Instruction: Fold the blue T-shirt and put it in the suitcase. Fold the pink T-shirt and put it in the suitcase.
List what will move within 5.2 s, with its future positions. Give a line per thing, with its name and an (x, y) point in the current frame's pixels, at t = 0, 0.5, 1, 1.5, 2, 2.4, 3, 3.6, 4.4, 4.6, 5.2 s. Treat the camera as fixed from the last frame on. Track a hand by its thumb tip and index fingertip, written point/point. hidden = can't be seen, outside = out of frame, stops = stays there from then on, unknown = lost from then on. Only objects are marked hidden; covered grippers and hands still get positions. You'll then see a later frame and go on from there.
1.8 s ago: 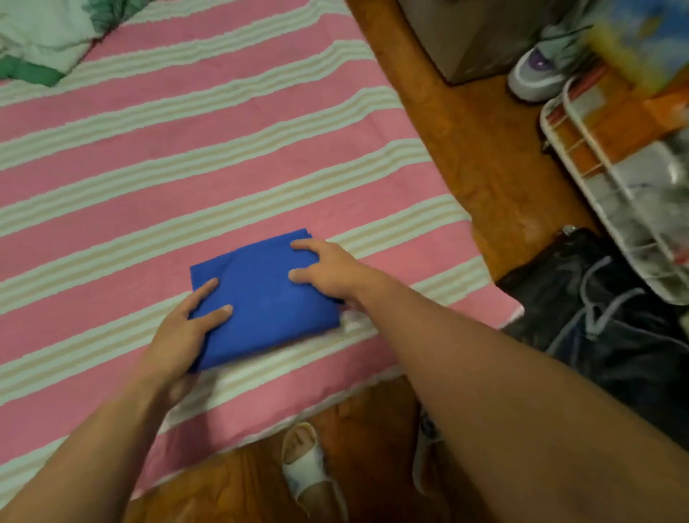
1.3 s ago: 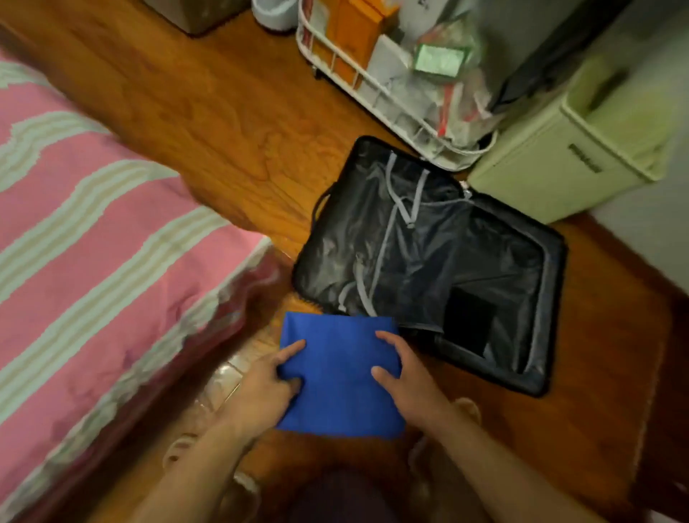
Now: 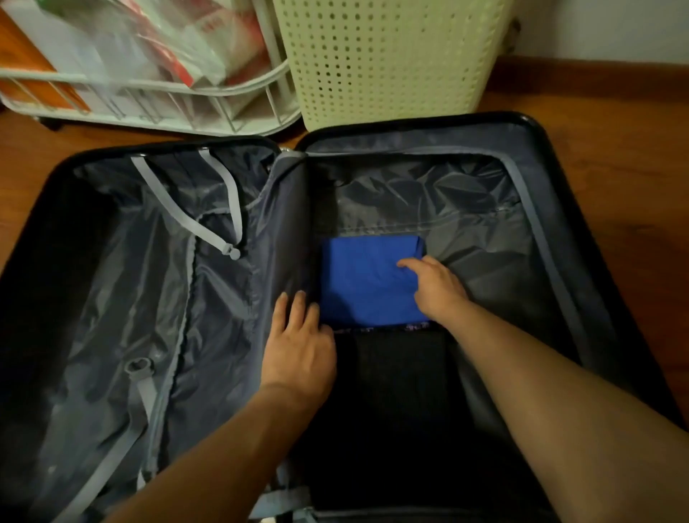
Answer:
blue T-shirt: (372, 280) (347, 281) (347, 281) hidden hidden hidden hidden hidden hidden hidden hidden
left hand: (326, 350)/(316, 346) (320, 366)/(313, 322) unknown

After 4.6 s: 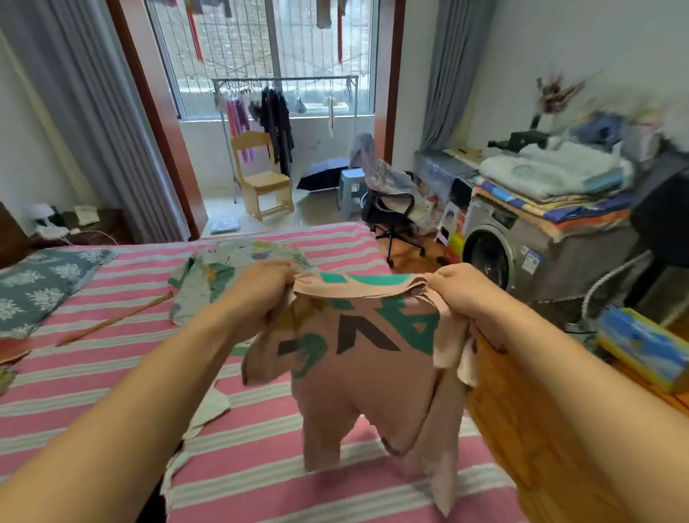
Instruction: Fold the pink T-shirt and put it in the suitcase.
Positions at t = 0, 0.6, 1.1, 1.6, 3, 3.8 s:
pink printed T-shirt: (375, 367) (310, 380) (336, 353) (321, 341) (316, 433) (296, 411)
left hand: (290, 284)/(309, 284) (229, 290)/(232, 296) (203, 236)/(225, 227) (182, 267)/(197, 251) (317, 351)/(301, 348) (233, 365)/(218, 360)
right hand: (422, 274)/(430, 298) (346, 313)/(347, 324) (400, 252)/(384, 238) (430, 301)/(427, 304) (307, 290)/(302, 290) (468, 297)/(469, 284)

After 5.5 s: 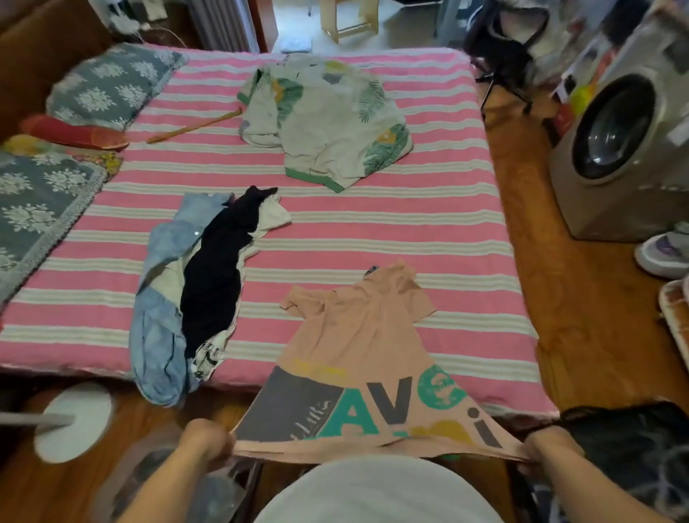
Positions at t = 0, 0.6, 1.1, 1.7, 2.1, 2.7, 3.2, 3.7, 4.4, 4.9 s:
pink printed T-shirt: (366, 367) (359, 424) (383, 126) (376, 139) (366, 264) (361, 284) (369, 282) (377, 271) (395, 250) (396, 248)
left hand: (230, 446)/(230, 438) (214, 456)/(229, 456) outside (209, 178)/(214, 172) (269, 334)/(268, 337) (265, 355)/(263, 350) (346, 278)/(348, 280) (382, 249)/(380, 235) (416, 218)/(415, 209) (432, 200)/(427, 199)

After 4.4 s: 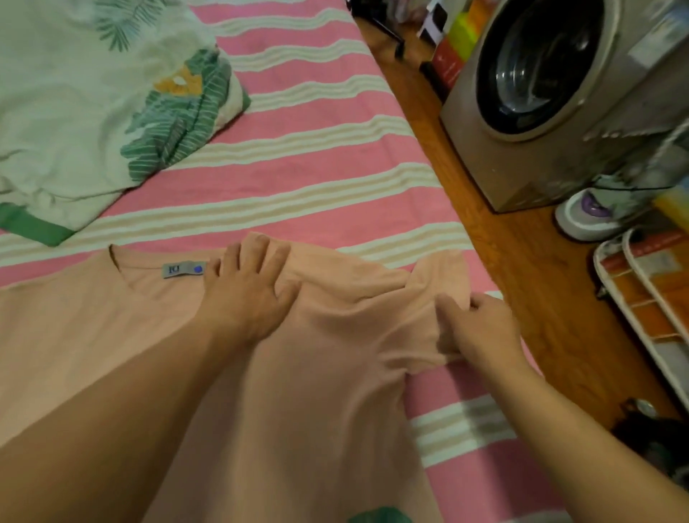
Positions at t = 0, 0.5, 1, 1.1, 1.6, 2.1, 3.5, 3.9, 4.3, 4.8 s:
pink printed T-shirt: (253, 410) (257, 384) (267, 403) (254, 403) (202, 441) outside outside outside outside (112, 499)
left hand: (294, 273)/(287, 247) (320, 223)/(307, 220) (365, 240)/(356, 218) (349, 284)/(335, 250) (298, 253)/(297, 233) (285, 372)/(256, 341) outside outside outside outside
right hand: (444, 294)/(451, 317) (460, 299)/(453, 309) (459, 298)/(452, 296) (462, 299)/(452, 301) (424, 269)/(407, 269) outside outside outside outside (220, 289)/(220, 247)

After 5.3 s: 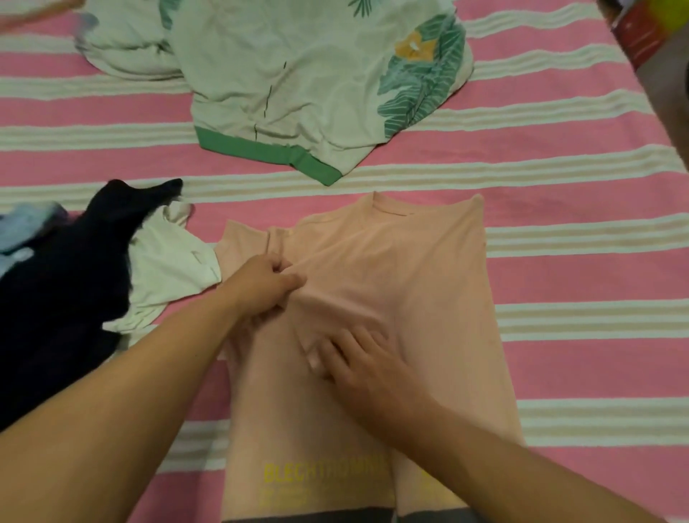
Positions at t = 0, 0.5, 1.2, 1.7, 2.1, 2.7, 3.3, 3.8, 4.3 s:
pink printed T-shirt: (371, 394) (373, 398) (393, 381) (390, 376) (368, 375) (368, 375) (345, 372) (345, 381) (346, 384)
white T-shirt: (167, 264) (167, 264) (167, 264) (167, 264) (167, 264) (83, 261) stops
left hand: (306, 275)/(298, 282) (287, 278)/(279, 265) (454, 239)/(448, 234) (449, 225)/(440, 212) (231, 255)/(209, 251) (103, 277)/(86, 274) (173, 348)/(165, 357) (167, 379)/(156, 382) (167, 358)/(159, 371)
right hand: (332, 374)/(328, 350) (322, 370)/(326, 359) (474, 328)/(469, 338) (503, 334)/(507, 326) (409, 259)/(420, 232) (388, 249)/(403, 226) (203, 258)/(202, 245) (202, 243)/(201, 247) (179, 242)/(192, 231)

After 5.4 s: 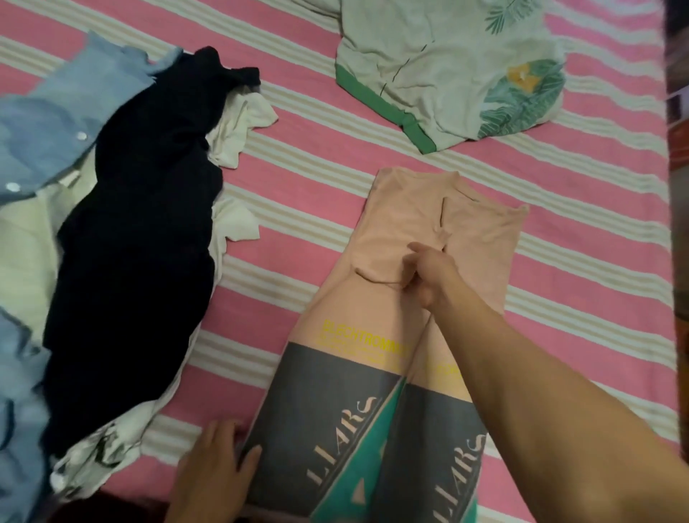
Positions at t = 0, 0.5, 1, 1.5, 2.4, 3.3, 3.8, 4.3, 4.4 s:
pink printed T-shirt: (398, 345) (412, 370) (437, 337) (445, 344) (428, 339) (440, 313) (430, 307) (459, 307) (457, 311)
left hand: (260, 453)/(241, 442) (281, 517)/outside outside outside outside (458, 279)/(456, 246) (478, 218)/(482, 192) (482, 208)/(491, 231) (475, 192)/(484, 220)
right hand: (403, 261)/(401, 246) (449, 226)/(442, 199) (516, 282)/(520, 246) (547, 331)/(542, 311) outside (548, 247)/(549, 255) (533, 272)/(535, 278) (523, 236)/(517, 234) (490, 245)/(500, 222)

